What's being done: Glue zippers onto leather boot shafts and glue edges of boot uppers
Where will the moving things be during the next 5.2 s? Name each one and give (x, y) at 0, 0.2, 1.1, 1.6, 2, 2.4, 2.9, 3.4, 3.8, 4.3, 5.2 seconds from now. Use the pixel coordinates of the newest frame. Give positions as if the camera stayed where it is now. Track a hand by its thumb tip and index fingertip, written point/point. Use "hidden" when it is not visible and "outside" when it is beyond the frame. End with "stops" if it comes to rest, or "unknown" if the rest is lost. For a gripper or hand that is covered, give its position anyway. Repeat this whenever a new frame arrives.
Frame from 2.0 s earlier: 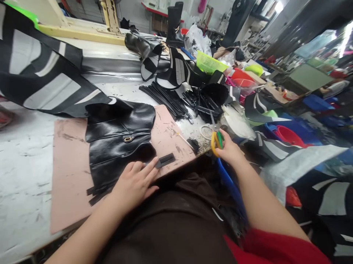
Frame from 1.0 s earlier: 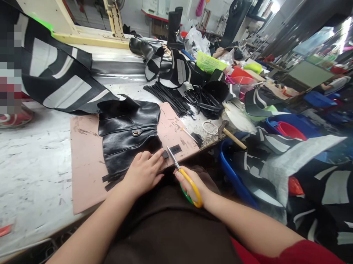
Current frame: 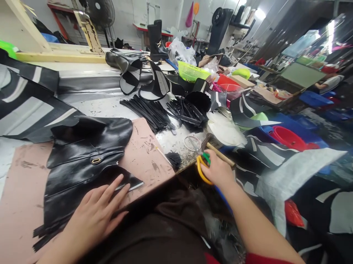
scissors with yellow and green handles: (203, 161) (199, 148) (202, 155) stops
black leather boot upper with buckle: (88, 166) (90, 168) (86, 175) (85, 175) (83, 176) (88, 176) hidden (102, 191) (101, 187) (96, 197) (99, 200)
left hand: (123, 207)/(128, 187) (126, 209)/(129, 188) (125, 199)/(126, 199) (122, 201)/(126, 201) (123, 214)/(124, 209) (62, 213)/(42, 198) unknown
right hand: (200, 163)/(203, 151) (195, 149)/(195, 144) (132, 195)/(129, 197) (134, 195)/(132, 199) (165, 200)/(168, 208) (102, 170)/(112, 175) unknown

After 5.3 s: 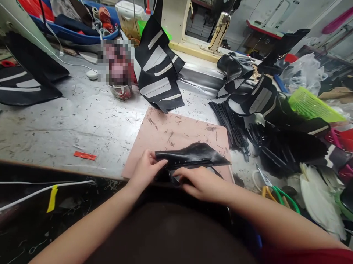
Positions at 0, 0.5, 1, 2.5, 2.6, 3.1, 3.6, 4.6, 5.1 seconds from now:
black leather boot upper with buckle: (190, 165) (191, 172) (191, 176) (193, 180) stops
left hand: (167, 161)/(158, 159) (165, 168)/(159, 163) (165, 175)/(161, 170) (164, 194)/(161, 198) (163, 193)/(162, 196) (166, 194)/(164, 198) (161, 195)/(160, 199) (164, 194)/(168, 195) (167, 192)/(173, 187)
right hand: (184, 188)/(176, 184) (174, 193)/(174, 196) (173, 189)/(177, 191) (177, 187)/(182, 190) (177, 187)/(181, 190) (179, 186)/(182, 190) (176, 185)/(181, 186) (176, 184)/(181, 184) (183, 181)/(185, 182)

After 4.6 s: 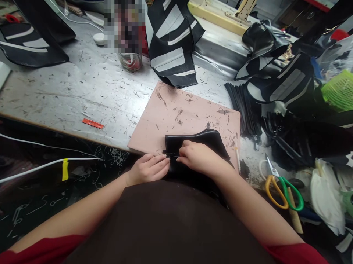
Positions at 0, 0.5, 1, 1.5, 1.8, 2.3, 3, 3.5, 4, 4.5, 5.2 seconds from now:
black leather boot upper with buckle: (196, 157) (197, 156) (196, 154) (197, 155) (197, 155) (197, 156) (197, 155) (198, 154) (195, 152) stops
left hand: (166, 166)/(169, 168) (169, 164)/(175, 161) (175, 162)/(179, 158) (175, 166)/(183, 161) (172, 167)/(180, 161) (180, 168)/(184, 159) (185, 164)/(188, 160) (189, 163)/(189, 161) (194, 166)/(199, 158) (194, 162)/(200, 157) (202, 164)/(206, 158)
right hand: (178, 159)/(183, 160) (186, 156)/(188, 159) (184, 154)/(185, 155) (196, 152)/(198, 154) (194, 153)/(195, 155) (194, 152)/(195, 155) (193, 152)/(195, 153) (203, 152)/(206, 156) (201, 150)/(203, 153) (215, 155)/(221, 157) (212, 152)/(223, 155)

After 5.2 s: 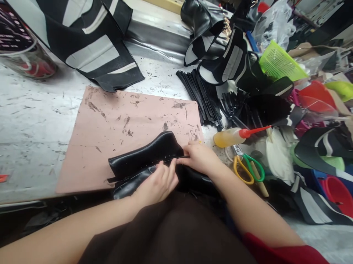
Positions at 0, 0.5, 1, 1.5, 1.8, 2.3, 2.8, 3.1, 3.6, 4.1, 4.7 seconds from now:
black leather boot upper with buckle: (157, 166) (158, 163) (156, 163) (160, 168) (162, 172) (159, 171) stops
thin white pen with yellow end: (196, 138) (196, 138) (196, 138) (211, 155) (219, 155) (161, 173) (155, 178) (153, 178) stops
left hand: (168, 179)/(172, 170) (168, 179)/(173, 169) (168, 176)/(174, 168) (155, 192)/(162, 179) (135, 206)/(149, 188) (135, 205)/(145, 186) stops
right hand: (176, 161)/(188, 160) (191, 157)/(195, 159) (190, 155)/(200, 152) (208, 149)/(217, 157) (215, 145)/(217, 156) (154, 177)/(149, 178) (145, 184)/(142, 184) stops

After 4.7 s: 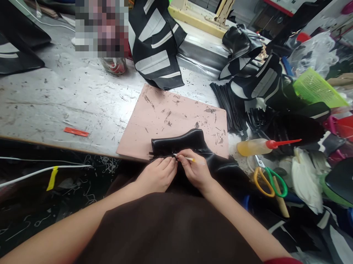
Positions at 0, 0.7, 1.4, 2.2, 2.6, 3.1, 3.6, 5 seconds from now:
left hand: (172, 173)/(177, 163) (172, 173)/(178, 163) (171, 173)/(176, 165) (170, 173)/(177, 165) (171, 173)/(176, 165) (171, 173)/(177, 166) (172, 173)/(177, 165) (161, 159)/(156, 150)
right hand: (180, 157)/(177, 158) (186, 155)/(182, 156) (184, 153)/(180, 155) (185, 153)/(182, 157) (185, 154)/(182, 157) (185, 154)/(182, 157) (184, 153)/(180, 155) (208, 139)/(204, 135)

